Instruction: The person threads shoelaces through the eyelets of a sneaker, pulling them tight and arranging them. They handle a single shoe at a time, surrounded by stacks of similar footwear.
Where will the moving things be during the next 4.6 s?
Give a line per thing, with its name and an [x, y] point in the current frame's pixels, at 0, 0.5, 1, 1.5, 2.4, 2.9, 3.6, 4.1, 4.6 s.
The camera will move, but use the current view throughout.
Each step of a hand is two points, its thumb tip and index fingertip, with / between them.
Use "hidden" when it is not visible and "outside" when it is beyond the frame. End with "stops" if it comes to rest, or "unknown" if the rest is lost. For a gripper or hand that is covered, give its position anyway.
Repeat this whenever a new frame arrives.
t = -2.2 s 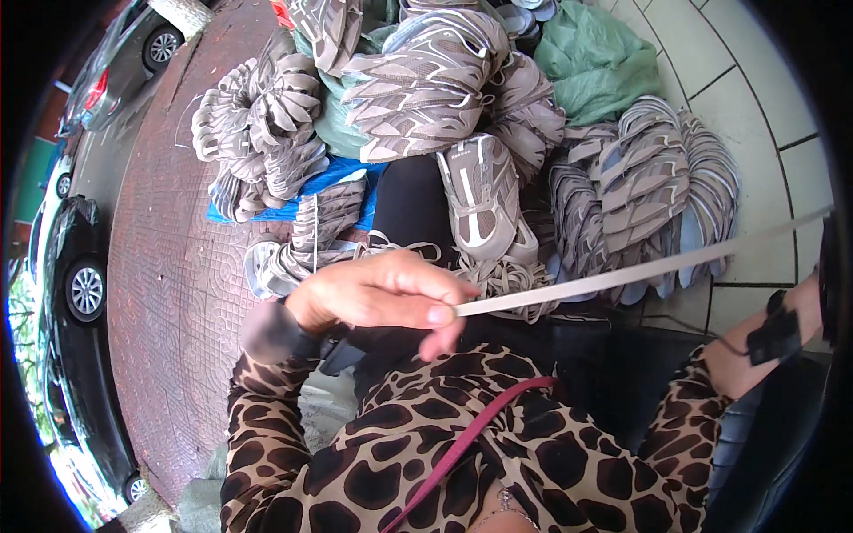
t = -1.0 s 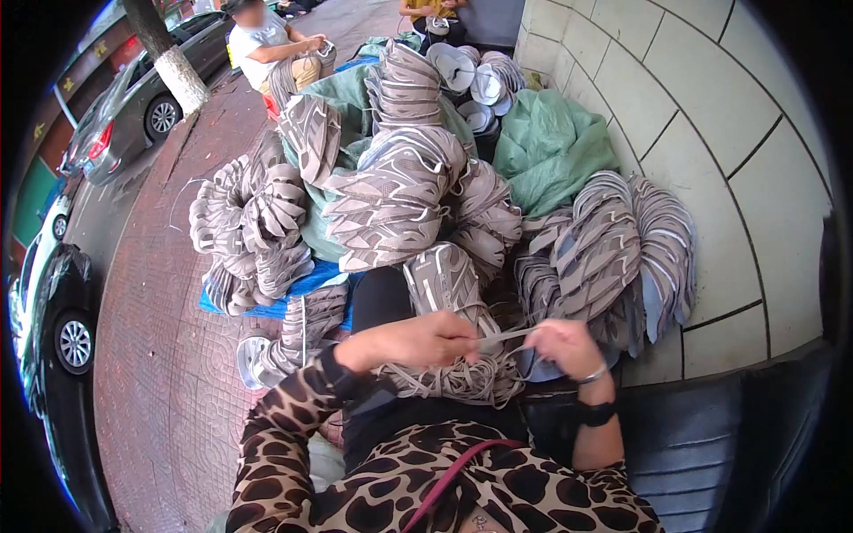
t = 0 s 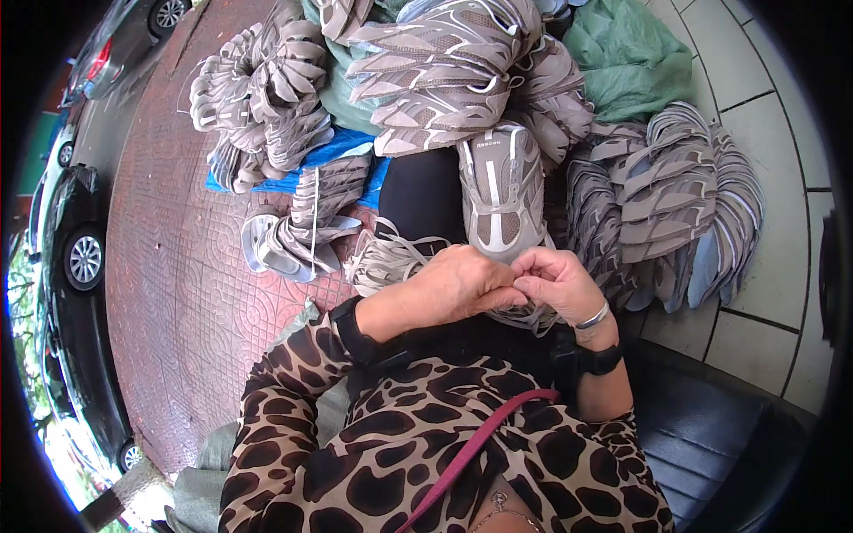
flat beige shoelace: [517, 285] [500, 212] [511, 208] [510, 207] [532, 203] [536, 211] [494, 203] [510, 206] [515, 202]
left hand: [516, 301]/[501, 288] [482, 213]/[476, 207] [501, 223]/[493, 197] [500, 214]/[496, 198] [437, 159]/[438, 171] [130, 310]/[129, 310] [360, 160]/[364, 150] [480, 212]/[472, 216] [482, 208]/[478, 212]
right hand: [520, 280]/[513, 276] [516, 225]/[524, 220] [528, 200]/[534, 197] [525, 204]/[527, 199] [669, 217]/[661, 209] [783, 262]/[779, 256] [674, 181]/[674, 171] [561, 208]/[558, 205] [548, 190]/[547, 188]

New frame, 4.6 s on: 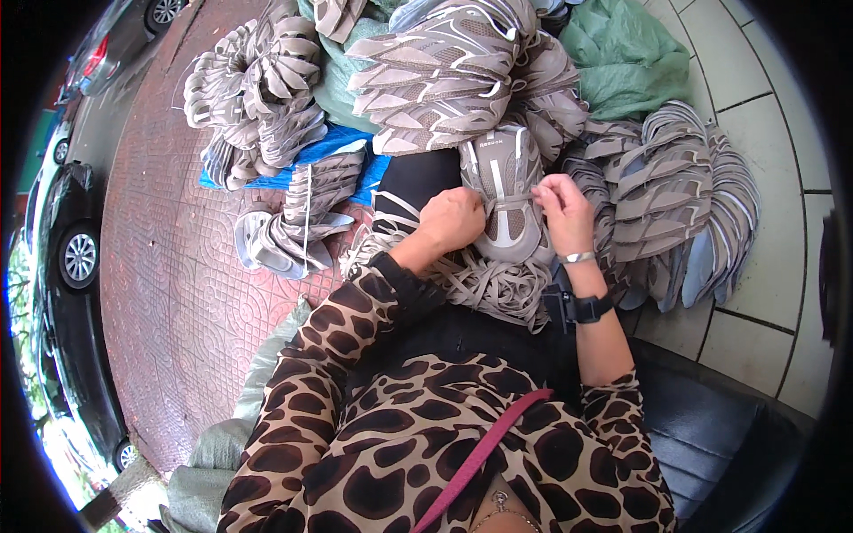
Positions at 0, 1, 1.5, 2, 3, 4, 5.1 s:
flat beige shoelace: [509, 200] [499, 202] [502, 205] [502, 207] [506, 205] [501, 208] [512, 162]
left hand: [476, 206]/[471, 210] [478, 206]/[470, 212] [475, 205]/[485, 182] [475, 210]/[473, 202] [493, 181]/[485, 182] [490, 181]/[483, 185] [516, 20]/[540, 33]
right hand: [542, 189]/[541, 187] [519, 192]/[523, 182] [523, 208]/[519, 170] [531, 214]/[528, 187] [531, 209]/[534, 190] [517, 196]/[521, 193] outside

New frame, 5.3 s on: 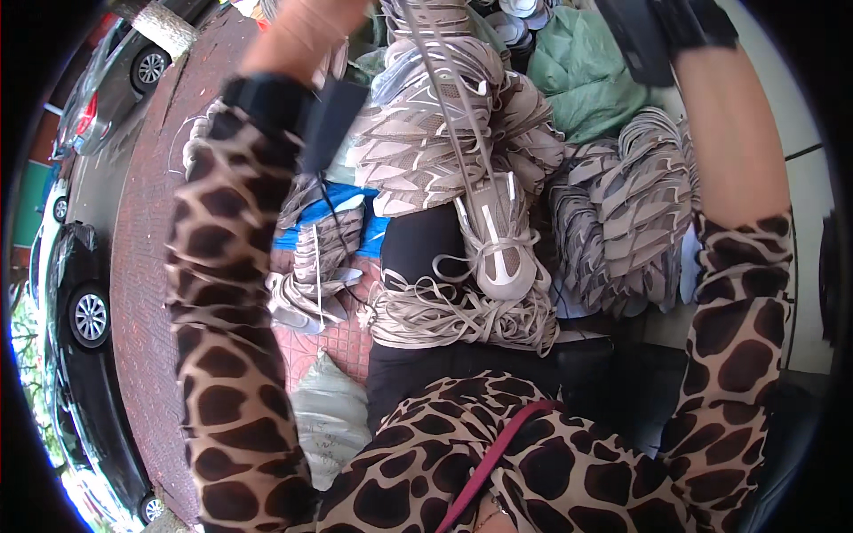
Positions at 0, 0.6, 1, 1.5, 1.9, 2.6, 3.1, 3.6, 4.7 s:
flat beige shoelace: [493, 213] [498, 205] [506, 198] [514, 195] [505, 189] [493, 199] [494, 208] [493, 206] [487, 230]
left hand: outside [456, 150]/[452, 143] [495, 247]/[488, 236] [508, 248]/[511, 236] [496, 306]/[512, 291] [481, 253]/[479, 246] [480, 247]/[475, 262] [466, 246]/[463, 256] [377, 117]/[411, 150]
right hand: outside [518, 0]/[512, 16] [505, 17]/[497, 41] [516, 34]/[510, 63] [477, 14]/[473, 35] outside outside/[463, 1] outside [460, 185]/[464, 191]

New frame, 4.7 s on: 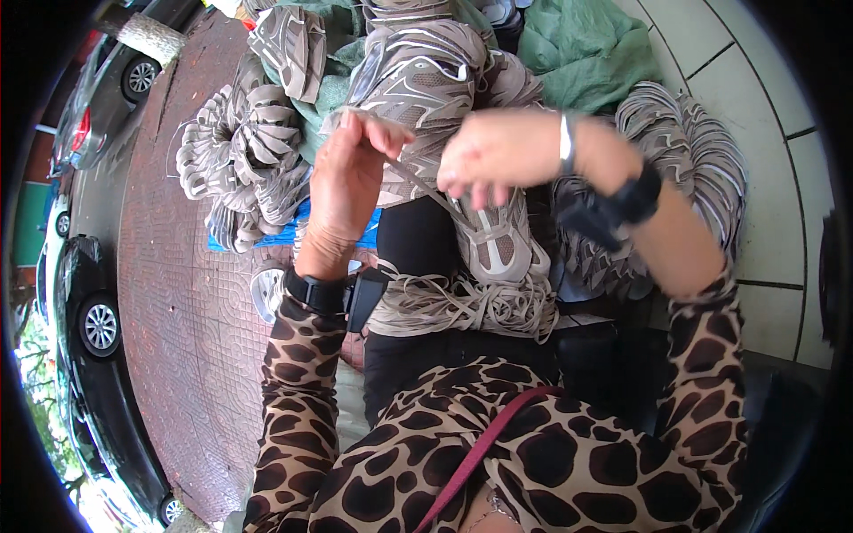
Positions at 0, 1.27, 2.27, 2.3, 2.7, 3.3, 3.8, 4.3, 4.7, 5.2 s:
flat beige shoelace: [469, 220] [483, 224] stops
left hand: [344, 112]/[383, 142] [403, 229]/[403, 221] [448, 236]/[442, 238] [449, 235]/[443, 236] [456, 238]/[450, 239] [456, 237]/[450, 237] [459, 232]/[455, 235] [465, 229]/[463, 229] [462, 234]/[459, 222] [468, 208]/[462, 205]
right hand: [438, 174]/[447, 179] [561, 204]/[554, 205] [520, 212]/[521, 210] [520, 213]/[521, 210] [518, 217]/[522, 217] [512, 218]/[515, 224] [508, 213]/[518, 217] [512, 216]/[518, 208] [513, 218]/[508, 203] [493, 188]/[495, 185]

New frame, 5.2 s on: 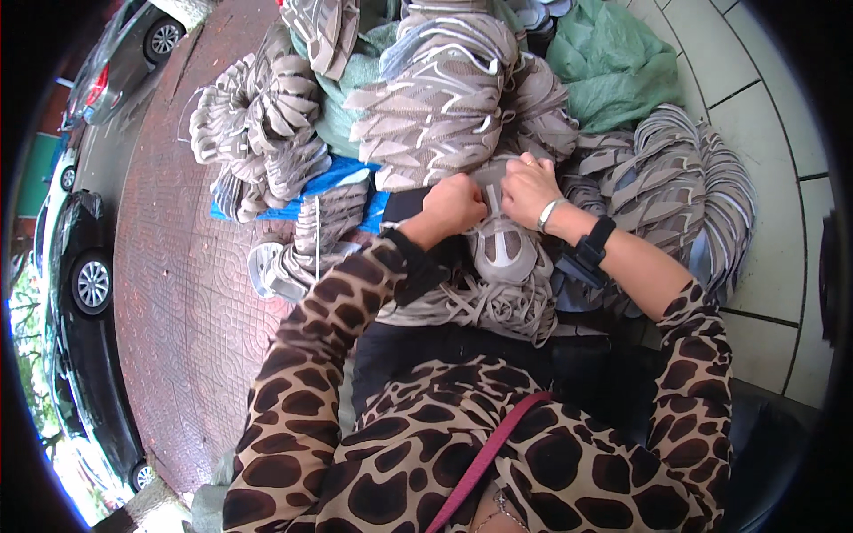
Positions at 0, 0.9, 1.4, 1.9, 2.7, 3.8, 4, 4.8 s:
flat beige shoelace: [497, 224] [497, 196] [498, 209] [502, 208] [504, 200] [513, 184] [518, 175] [498, 181]
left hand: [479, 203]/[474, 199] outside [471, 93]/[470, 91] [482, 224]/[478, 219] [497, 215]/[491, 215] [506, 222]/[508, 215] [506, 212]/[508, 196] [454, 75]/[482, 107]
right hand: [507, 186]/[509, 184] outside outside outside/[477, 3] outside/[479, 16] outside outside [508, 85]/[513, 105]

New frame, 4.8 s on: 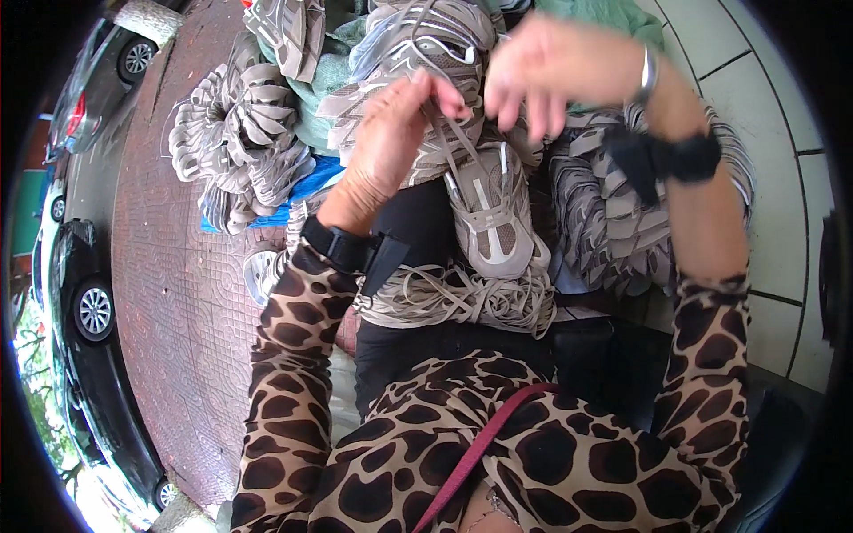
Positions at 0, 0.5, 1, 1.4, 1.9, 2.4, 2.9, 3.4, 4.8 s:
flat beige shoelace: [480, 180] [500, 205] [488, 209] [488, 205] [489, 211] stops
left hand: [422, 73]/[456, 103] [180, 150]/[200, 137] [181, 299]/[184, 297] [427, 209]/[431, 202] [454, 213]/[460, 223] [457, 216]/[451, 228] [462, 213]/[451, 217] [457, 220]/[449, 205] [465, 212]/[451, 206]
right hand: [482, 76]/[490, 97] [703, 54]/[707, 65] [810, 202]/[811, 213] [569, 184]/[566, 186] [519, 196]/[525, 200] [516, 197]/[525, 199] [517, 203]/[525, 198] [529, 206]/[514, 184] [516, 204]/[519, 190]

